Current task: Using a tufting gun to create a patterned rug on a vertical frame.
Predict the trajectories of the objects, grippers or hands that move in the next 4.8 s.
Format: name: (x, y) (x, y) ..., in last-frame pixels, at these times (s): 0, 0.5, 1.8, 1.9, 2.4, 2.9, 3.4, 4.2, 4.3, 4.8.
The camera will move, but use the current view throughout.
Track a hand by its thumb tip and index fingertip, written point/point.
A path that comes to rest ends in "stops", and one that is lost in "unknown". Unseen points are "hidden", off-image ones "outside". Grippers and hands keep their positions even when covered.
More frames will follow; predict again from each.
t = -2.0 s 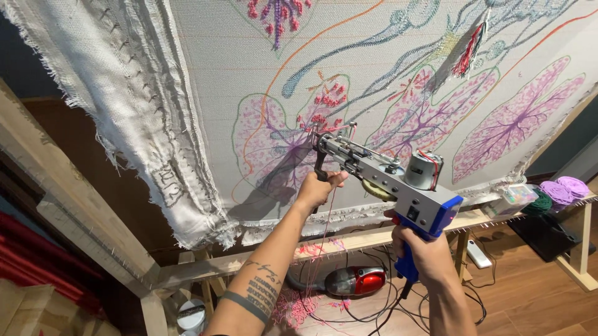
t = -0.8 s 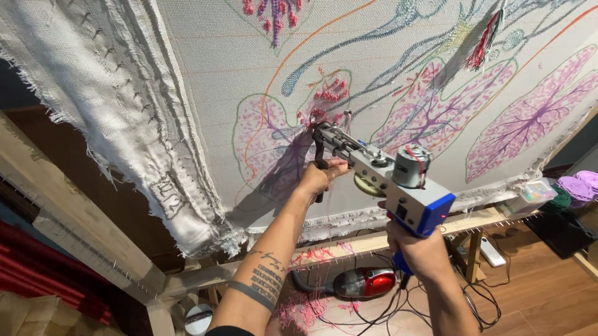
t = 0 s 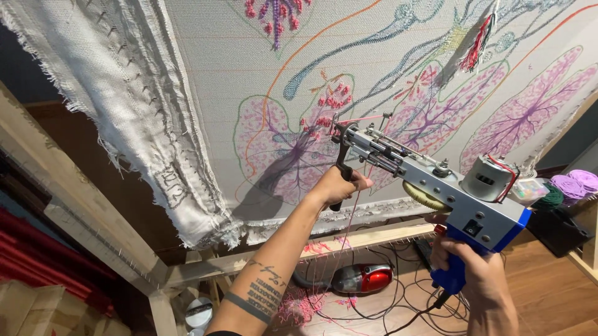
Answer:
silver and blue tufting gun: (444, 191) (431, 197) (423, 196) (422, 193) (400, 183) (382, 171) (388, 171) (455, 188) stops
left hand: (369, 185)/(366, 189) (358, 204)/(354, 205) (365, 190)/(365, 188) (364, 189)/(362, 187) (356, 177)/(354, 178) (347, 164)/(344, 166) (350, 160)/(345, 162) (374, 167)/(364, 178) (354, 152)/(341, 171) (316, 143)/(315, 143)
right hand: (445, 244)/(436, 223) (436, 246)/(425, 225) (430, 246)/(422, 227) (428, 243)/(422, 230) (401, 231)/(401, 218) (380, 213)/(377, 202) (386, 210)/(383, 196) (458, 248)/(449, 222) (460, 247)/(454, 221) (456, 250)/(448, 222)

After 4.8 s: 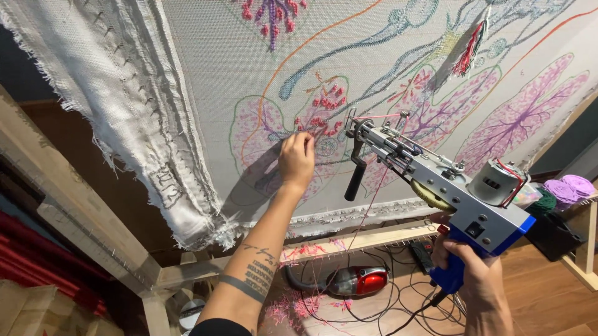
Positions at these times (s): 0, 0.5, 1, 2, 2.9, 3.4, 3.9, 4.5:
silver and blue tufting gun: (447, 189) (441, 193) (443, 195) (446, 200) (441, 203) (432, 204) (420, 200) (411, 197)
left hand: (311, 142)/(310, 142) (318, 141)/(310, 139) (322, 150)/(316, 153) (311, 143)/(308, 142) (316, 151)/(316, 155) (314, 155)/(317, 150) (361, 189)/(361, 186) (358, 194)/(358, 195)
right hand: (446, 246)/(439, 218) (444, 247)/(438, 227) (445, 252)/(436, 227) (447, 254)/(435, 231) (442, 258)/(432, 235) (436, 259)/(425, 234) (429, 257)/(421, 236) (420, 249)/(418, 227)

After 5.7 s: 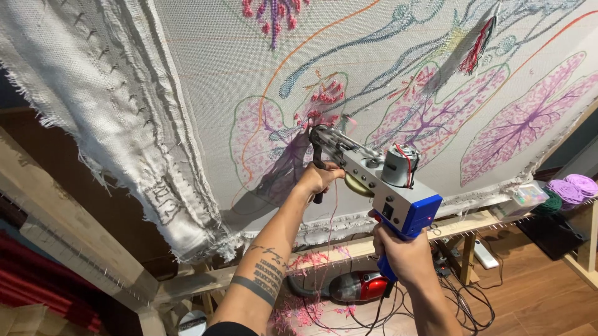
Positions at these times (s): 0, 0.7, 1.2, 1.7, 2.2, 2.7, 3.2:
silver and blue tufting gun: (378, 184) (401, 185) (442, 202) (425, 204) (415, 195) (385, 185) (389, 178)
left hand: (344, 175)/(341, 173) (356, 177)/(351, 175) (370, 189)/(375, 191) (359, 204)/(363, 206) (365, 196)/(363, 197) (348, 176)/(345, 175) (350, 169)/(345, 168)
right hand: (377, 228)/(378, 226) (406, 236)/(402, 218) (446, 263)/(437, 246) (436, 263)/(426, 241) (423, 252)/(411, 230) (386, 232)/(383, 219) (390, 223)/(385, 208)

